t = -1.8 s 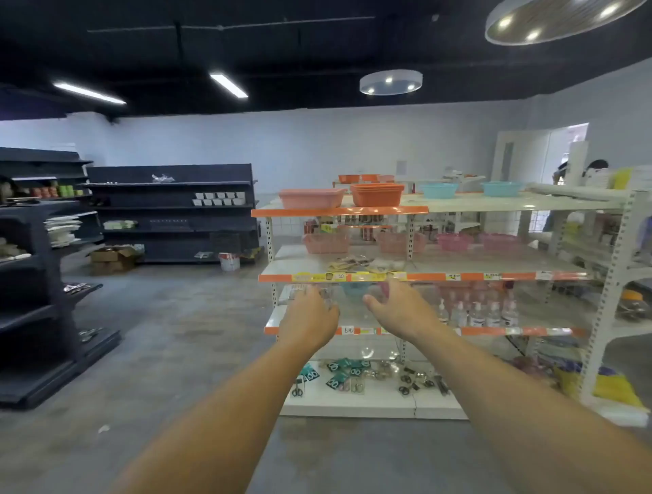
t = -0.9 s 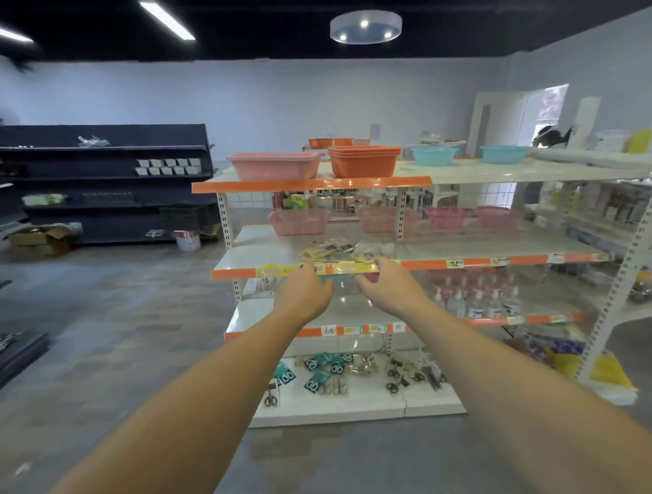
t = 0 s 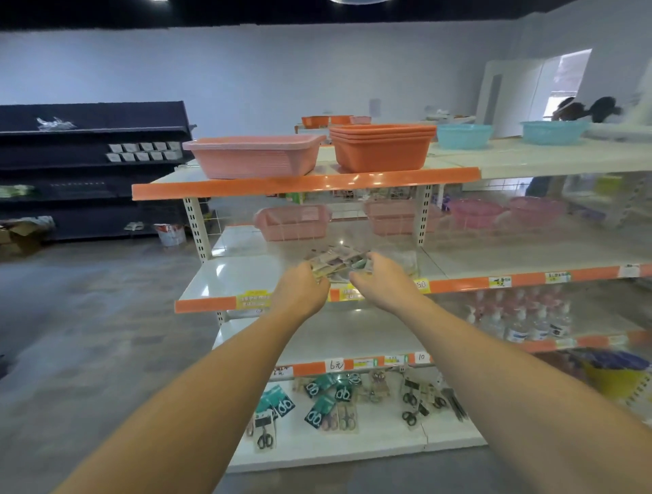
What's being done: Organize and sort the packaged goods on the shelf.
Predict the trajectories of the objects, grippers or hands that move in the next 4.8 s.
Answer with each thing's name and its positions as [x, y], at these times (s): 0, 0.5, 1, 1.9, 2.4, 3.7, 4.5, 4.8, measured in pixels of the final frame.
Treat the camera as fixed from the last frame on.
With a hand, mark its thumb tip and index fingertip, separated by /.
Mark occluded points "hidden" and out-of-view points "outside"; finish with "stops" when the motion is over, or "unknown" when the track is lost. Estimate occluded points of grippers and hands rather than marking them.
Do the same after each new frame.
left hand: [324, 275]/[311, 268] [326, 255]/[317, 253] [336, 250]/[326, 246] [327, 254]/[323, 245] [329, 252]/[322, 248] [336, 258]/[332, 263] [340, 266]/[334, 268] [338, 261]/[334, 266]
right hand: [350, 272]/[362, 257] [346, 253]/[355, 247] [350, 247]/[355, 245] [345, 250]/[353, 242] [351, 249]/[356, 241] [351, 250]/[355, 243] stops

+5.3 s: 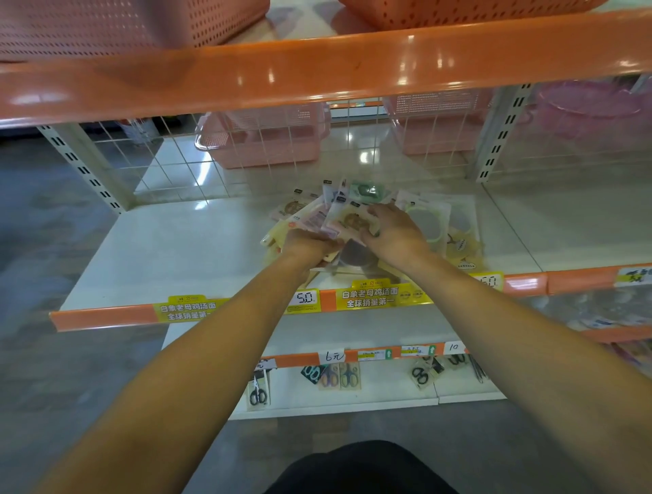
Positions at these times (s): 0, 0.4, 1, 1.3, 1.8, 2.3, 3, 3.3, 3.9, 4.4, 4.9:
cream-handled packaged brush with brown cartoon card: [351, 222] [338, 219] [325, 211] [311, 219] [322, 223] [313, 221] [201, 234] [159, 240] [150, 231] [143, 241] [143, 241]
left hand: [342, 244]/[333, 245] [326, 248]/[317, 245] [315, 249]/[307, 245] [305, 257]/[297, 250] [315, 260]/[307, 249] [316, 268]/[303, 263] [181, 276]/[173, 281] [133, 277]/[119, 286] [148, 253]/[144, 246] [254, 232]/[254, 220] [317, 233]/[314, 217]
right hand: [361, 229]/[369, 207] [358, 219]/[364, 204] [346, 218]/[351, 208] [334, 219]/[338, 207] [341, 223]/[346, 213] [332, 230]/[336, 215] [206, 253]/[206, 247] [148, 255]/[160, 242] [161, 252]/[166, 235] [270, 242]/[281, 222] [346, 240]/[357, 221]

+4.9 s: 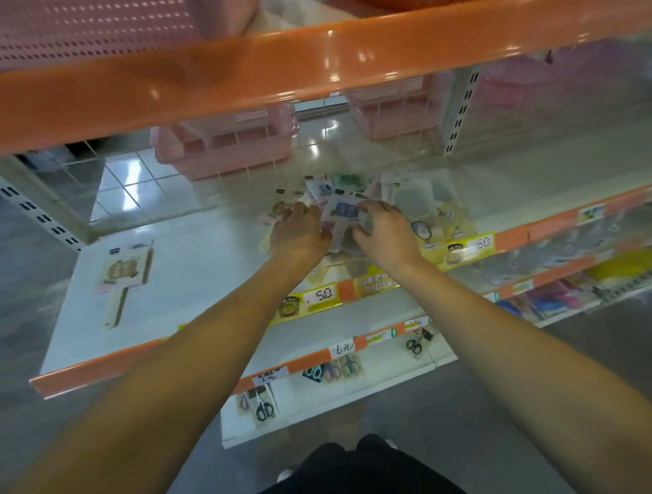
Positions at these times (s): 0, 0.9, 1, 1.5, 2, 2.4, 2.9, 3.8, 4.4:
blue-handled packaged brush with blue cartoon card: [345, 212] [346, 209] [339, 207] [230, 220] [134, 264] stops
left hand: [325, 227]/[316, 211] [339, 232]/[330, 215] [332, 236]/[322, 212] [222, 263]/[215, 252] [128, 297]/[112, 288] [192, 256]/[183, 246] [311, 238]/[303, 221] [402, 227]/[382, 216] [385, 228]/[368, 217]
right hand: [357, 228]/[361, 208] [382, 233]/[383, 221] [375, 232]/[377, 218] [267, 238]/[265, 222] [196, 260]/[197, 245] [218, 253]/[221, 234] [324, 241]/[329, 223] [427, 228]/[424, 214] [393, 228]/[439, 212]

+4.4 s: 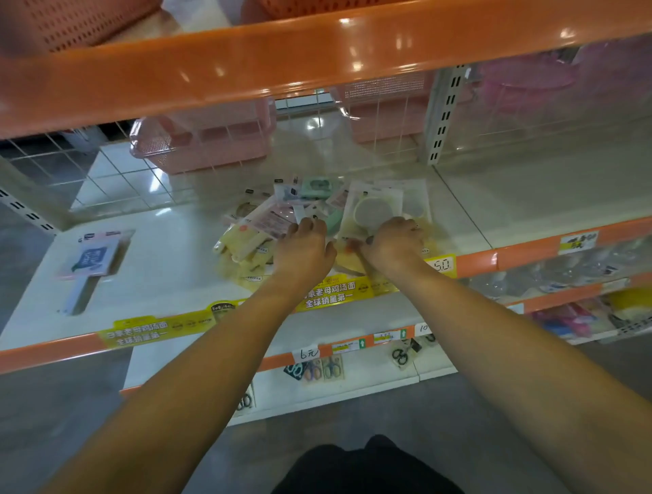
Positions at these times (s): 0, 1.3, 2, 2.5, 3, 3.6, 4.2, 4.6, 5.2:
round strainer in yellow and white package: [369, 221] [378, 226] [493, 204] [484, 201] [496, 205] stops
green-handled brush in pink package: hidden [346, 201] [346, 201] [346, 201] [346, 201] [346, 201] [348, 205] [355, 218] [363, 219]
left hand: [330, 242]/[318, 228] [353, 227]/[342, 218] [432, 220]/[421, 210] [423, 220]/[409, 211] [390, 222]/[375, 211] [338, 236]/[324, 227] [329, 224]/[316, 215] [343, 224]/[331, 217] [343, 226]/[331, 218]
right hand: [347, 241]/[402, 227] [394, 222]/[400, 209] [515, 204]/[515, 194] [485, 212]/[508, 204] [436, 198]/[441, 184] [370, 228]/[377, 214] [352, 232]/[341, 205] [362, 228]/[357, 221] [363, 222]/[387, 207]

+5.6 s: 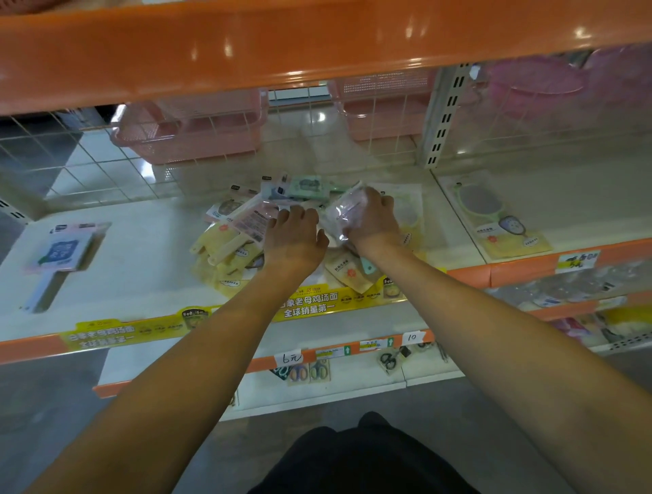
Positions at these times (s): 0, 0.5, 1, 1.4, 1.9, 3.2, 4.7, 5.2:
green-handled brush in pink package: [348, 212] [339, 219] [262, 229] [157, 250] [80, 257] [84, 247] stops
left hand: [320, 231]/[311, 220] [288, 246]/[280, 237] [215, 268]/[205, 259] [110, 287]/[101, 279] [17, 296]/[16, 289] [173, 265]/[167, 249] [262, 245]/[255, 231] [258, 236]/[244, 223]
right hand: [347, 228]/[363, 193] [352, 221]/[360, 202] [274, 233]/[271, 217] [168, 252]/[165, 234] [85, 253]/[97, 237] [190, 262]/[203, 236] [292, 248]/[301, 226] [292, 240]/[298, 221]

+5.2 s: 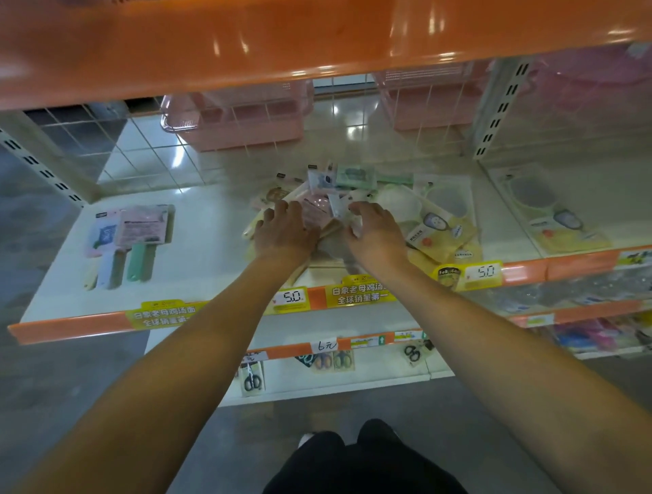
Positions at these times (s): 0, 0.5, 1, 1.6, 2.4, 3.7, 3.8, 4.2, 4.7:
cream-handled brush in pink package: [315, 211] [307, 214] [268, 217] [209, 219] [110, 233] stops
blue-handled packaged brush with blue cartoon card: [322, 179] [322, 179] [322, 179] [322, 179] [322, 179] [322, 179] [322, 179] [320, 185] [313, 214]
left hand: [312, 224]/[296, 210] [324, 235]/[289, 215] [282, 238]/[251, 226] [224, 244]/[189, 234] [134, 236]/[101, 247] [332, 213]/[322, 200] [339, 211]/[329, 198] [344, 217]/[336, 211] [312, 254]/[298, 231]
right hand: [348, 228]/[352, 210] [337, 226]/[341, 208] [300, 229]/[303, 212] [254, 234]/[256, 215] [189, 238]/[191, 220] [365, 224]/[371, 206] [370, 223]/[375, 204] [373, 225]/[378, 208] [356, 239]/[358, 223]

